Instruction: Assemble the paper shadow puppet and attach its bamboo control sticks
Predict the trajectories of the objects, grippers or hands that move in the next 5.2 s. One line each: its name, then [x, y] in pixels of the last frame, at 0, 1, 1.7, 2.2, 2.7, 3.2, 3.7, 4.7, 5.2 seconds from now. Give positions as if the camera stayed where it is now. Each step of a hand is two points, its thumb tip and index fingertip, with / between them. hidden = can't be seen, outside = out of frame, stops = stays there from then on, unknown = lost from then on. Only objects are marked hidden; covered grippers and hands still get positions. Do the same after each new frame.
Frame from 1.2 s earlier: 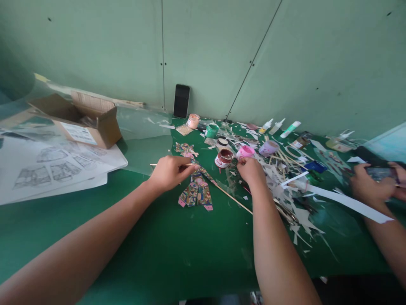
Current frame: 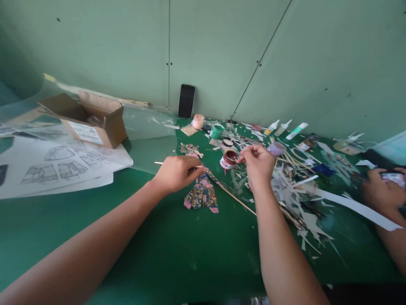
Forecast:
short bamboo stick: [178, 166] [190, 159] [191, 161] [189, 153] [191, 154] [194, 157] stops
left hand: [203, 168]/[194, 175] [205, 160]/[206, 162] [202, 166]/[204, 165] [213, 157]/[205, 162] [215, 158]/[207, 162] [208, 159]/[208, 160] [208, 162]/[211, 160] [207, 160]/[208, 159] [205, 161]/[205, 162]
right hand: [243, 149]/[244, 149] [211, 163]/[209, 154] [207, 165]/[208, 157] [208, 160]/[205, 157] [212, 161]/[209, 160] [213, 164]/[211, 165] [210, 161]/[212, 166] [210, 161]/[210, 163] [210, 164]/[208, 165]

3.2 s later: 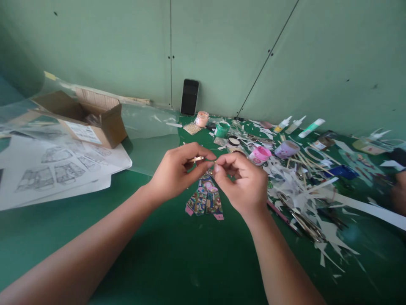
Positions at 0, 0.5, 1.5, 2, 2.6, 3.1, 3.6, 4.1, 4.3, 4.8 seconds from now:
short bamboo stick: [195, 159] [196, 163] [193, 159] [195, 162] [202, 169] [206, 170] [205, 169] [201, 162] [201, 162] [192, 157]
left hand: [211, 162]/[212, 163] [212, 165]/[215, 163] [210, 163]/[212, 161] [208, 164]/[208, 165] [199, 172]/[201, 173] [206, 172]/[204, 176] [204, 173]/[203, 174] [210, 163]/[205, 169] [210, 161]/[206, 168] [218, 161]/[211, 165]
right hand: [218, 167]/[215, 170] [214, 165]/[216, 170] [214, 164]/[214, 167] [214, 167]/[212, 168] [208, 175]/[209, 176] [212, 178]/[216, 179] [212, 179]/[215, 179] [212, 167]/[211, 167] [213, 164]/[214, 171] [217, 158]/[214, 161]

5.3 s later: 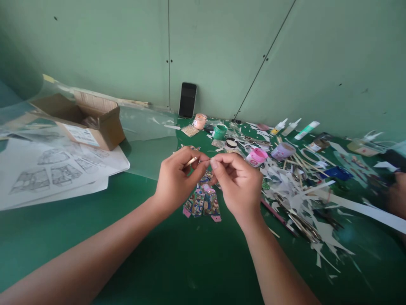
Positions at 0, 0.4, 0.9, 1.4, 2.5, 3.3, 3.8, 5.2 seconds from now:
short bamboo stick: [191, 162] [192, 159] [189, 158] [192, 159] [198, 163] [194, 159] [191, 159] [200, 156]
left hand: [206, 161]/[205, 165] [211, 161]/[210, 164] [219, 160]/[215, 167] [214, 164]/[211, 167] [212, 161]/[205, 174] [207, 160]/[202, 174] [205, 157]/[201, 173] [208, 160]/[202, 171]
right hand: [214, 161]/[210, 164] [216, 159]/[214, 164] [218, 160]/[216, 162] [214, 170]/[213, 172] [207, 165]/[210, 174] [205, 162]/[204, 174] [207, 162]/[203, 172] [212, 160]/[209, 169]

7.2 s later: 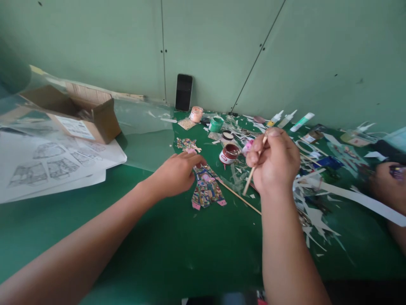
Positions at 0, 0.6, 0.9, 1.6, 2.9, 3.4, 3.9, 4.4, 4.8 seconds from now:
colorful paper shadow puppet: [206, 181] [205, 170] [206, 181] [208, 185] [213, 190] [213, 191] [211, 190] [208, 190] [210, 193]
left hand: [188, 173]/[206, 167] [224, 210]/[227, 195] [176, 181]/[187, 171] [190, 181]/[189, 175] [197, 161]/[201, 159] [198, 164]/[203, 163] [207, 157]/[203, 159] [209, 160]/[202, 159] [208, 162]/[208, 153]
right hand: [271, 127]/[263, 140] [228, 144]/[230, 153] [216, 152]/[218, 160] [207, 160]/[208, 166] [206, 157]/[207, 163] [206, 159]/[207, 163] [206, 152]/[206, 159] stops

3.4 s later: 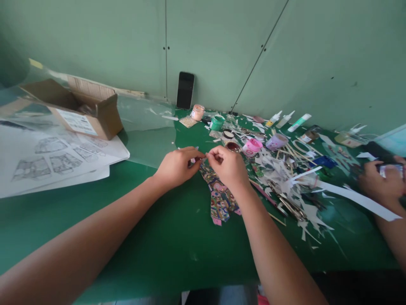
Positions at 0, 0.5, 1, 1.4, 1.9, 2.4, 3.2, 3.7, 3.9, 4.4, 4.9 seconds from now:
left hand: [200, 160]/[205, 160] [210, 154]/[206, 156] [213, 156]/[205, 156] [213, 157]/[212, 149] [213, 157]/[212, 150] [212, 164]/[215, 154] [212, 162]/[211, 156] [211, 157]/[211, 154] [211, 159]/[210, 158] [212, 158]/[207, 156] [207, 149]/[201, 151]
right hand: [208, 156]/[209, 160] [210, 149]/[209, 155] [209, 148]/[208, 155] [209, 149]/[207, 155] [210, 153]/[206, 155] [207, 152]/[206, 159] [203, 153]/[203, 161] [207, 152]/[206, 159] [207, 154]/[204, 160] [208, 150]/[206, 157] [202, 153]/[202, 151]

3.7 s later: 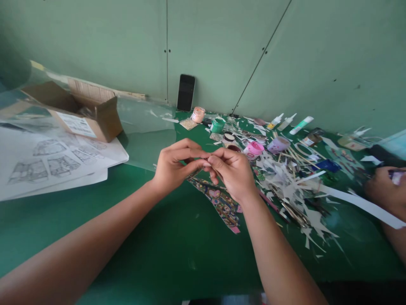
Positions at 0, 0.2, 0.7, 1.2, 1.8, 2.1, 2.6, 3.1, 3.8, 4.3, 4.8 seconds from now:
colorful paper shadow puppet: [214, 194] [215, 195] [216, 196] [214, 194] [212, 191] [211, 189] [210, 184] [211, 183] [213, 183] [212, 183] [208, 179]
left hand: [211, 162]/[212, 158] [212, 163]/[210, 162] [213, 163]/[208, 160] [207, 153]/[202, 155] [203, 153]/[198, 154] [205, 154]/[203, 150] [209, 159]/[203, 152] [210, 157]/[203, 154] [208, 157]/[199, 152] [206, 162]/[200, 154] [206, 155]/[202, 148]
right hand: [207, 156]/[207, 163] [208, 158]/[204, 164] [208, 154]/[207, 161] [203, 156]/[202, 154] [201, 161]/[199, 154] [204, 157]/[198, 155] [202, 157]/[197, 155] [202, 157]/[199, 158] [206, 157]/[197, 152] [203, 160]/[193, 156] [206, 157]/[196, 152]

